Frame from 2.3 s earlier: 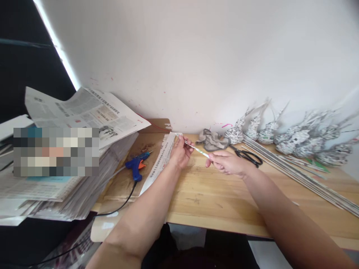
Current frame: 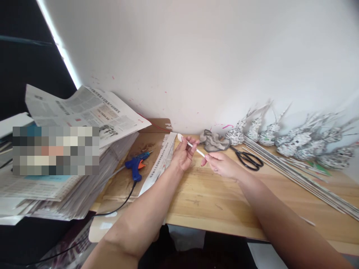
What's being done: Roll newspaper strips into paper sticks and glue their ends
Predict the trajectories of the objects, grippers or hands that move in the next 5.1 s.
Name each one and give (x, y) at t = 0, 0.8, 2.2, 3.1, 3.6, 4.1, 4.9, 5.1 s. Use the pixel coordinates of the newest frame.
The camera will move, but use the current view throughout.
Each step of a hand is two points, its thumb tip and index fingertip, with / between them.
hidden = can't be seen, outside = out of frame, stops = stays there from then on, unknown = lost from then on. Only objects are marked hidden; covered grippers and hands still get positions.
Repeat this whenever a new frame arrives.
rolled newspaper stick: (204, 155) (205, 153) (220, 170) (203, 154) (206, 154) (206, 153) (210, 156) (212, 157)
left hand: (184, 137)/(190, 138) (192, 141)/(192, 138) (203, 148)/(203, 145) (196, 143)/(195, 143) (192, 141)/(195, 142) (188, 139)/(192, 142) (192, 141)/(193, 142) (197, 145)/(195, 142)
right hand: (206, 155)/(204, 164) (207, 154)/(204, 158) (218, 144)/(218, 146) (204, 156)/(204, 153) (208, 154)/(207, 158) (209, 153)/(207, 159) (216, 158)/(215, 164) (217, 159)/(216, 166)

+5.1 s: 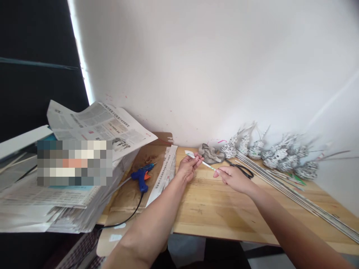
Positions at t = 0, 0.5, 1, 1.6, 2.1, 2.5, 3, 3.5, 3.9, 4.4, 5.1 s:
left hand: (198, 157)/(197, 154) (195, 154)/(196, 155) (192, 153)/(196, 155) (198, 157)/(197, 154) (193, 152)/(196, 155) stops
right hand: (217, 170)/(215, 177) (219, 171)/(218, 173) (217, 173)/(217, 178) (218, 172)/(214, 179) (217, 172)/(214, 177) (216, 172)/(217, 175) (215, 174)/(214, 178) (213, 173)/(212, 177) (214, 172)/(212, 175) (212, 170)/(207, 176) (211, 173)/(211, 175)

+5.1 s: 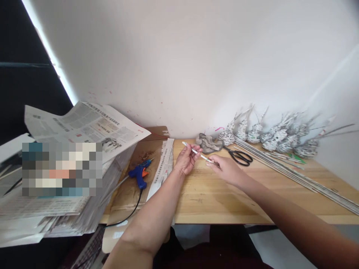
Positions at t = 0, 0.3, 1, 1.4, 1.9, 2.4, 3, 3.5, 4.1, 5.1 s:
rolled newspaper stick: (208, 160) (206, 160) (206, 160) (206, 158) (205, 158) (206, 159) (207, 158) (204, 161) (197, 166) (205, 169)
left hand: (189, 144)/(193, 146) (189, 144)/(193, 146) (190, 145)/(193, 146) (189, 145)/(192, 145) (191, 146)/(192, 144) (190, 145)/(192, 144) (188, 144)/(191, 145) (181, 143)/(186, 146) (171, 143)/(180, 153) (168, 145)/(177, 153)
right hand: (209, 163)/(209, 165) (208, 160)/(206, 168) (208, 161)/(207, 168) (209, 161)/(208, 166) (209, 160)/(207, 165) (208, 160)/(207, 168) (208, 159)/(208, 163) (206, 162)/(203, 164) (198, 167)/(198, 171) (209, 170)/(208, 178)

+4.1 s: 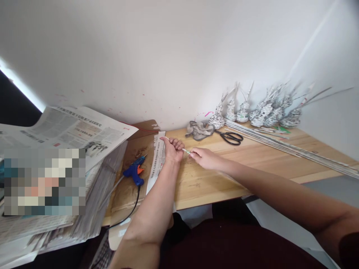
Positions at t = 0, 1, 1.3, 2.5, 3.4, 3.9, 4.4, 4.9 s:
rolled newspaper stick: (190, 153) (199, 155) (204, 152) (188, 151) (192, 155) (187, 151) (187, 151) (197, 151)
right hand: (191, 154)/(192, 158) (202, 155)/(203, 163) (209, 155)/(210, 158) (190, 152)/(192, 158) (192, 154)/(197, 159) (188, 152)/(191, 158) (191, 154)/(191, 153) (197, 154)/(199, 156)

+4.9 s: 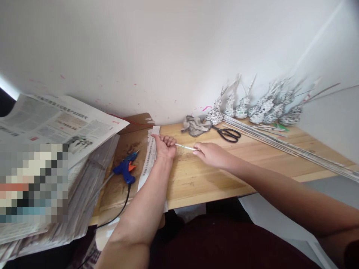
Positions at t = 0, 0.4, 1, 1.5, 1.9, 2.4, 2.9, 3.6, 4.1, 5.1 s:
rolled newspaper stick: (192, 149) (195, 151) (195, 151) (201, 148) (198, 151) (194, 153) (186, 151) (183, 151) (180, 146) (188, 148)
right hand: (192, 152)/(194, 153) (196, 150)/(200, 162) (199, 150)/(201, 157) (206, 150)/(206, 154) (201, 154)/(203, 160) (196, 150)/(198, 164) (187, 151)/(192, 162) (181, 148)/(186, 160) (180, 147)/(184, 153) (188, 152)/(191, 155)

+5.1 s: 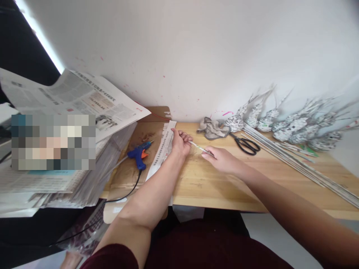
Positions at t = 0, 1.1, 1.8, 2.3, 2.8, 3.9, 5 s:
rolled newspaper stick: (203, 149) (203, 138) stops
left hand: (170, 126)/(180, 134) (193, 129)/(193, 127) (197, 131)/(196, 127) (194, 128)/(197, 128) (192, 128)/(196, 128) (199, 132)/(196, 128) (199, 132)/(196, 129)
right hand: (202, 153)/(204, 157) (204, 140)/(203, 145) (203, 140)/(203, 147) (202, 142)/(202, 144) (201, 140)/(201, 147) (205, 141)/(204, 149) (204, 140)/(204, 143)

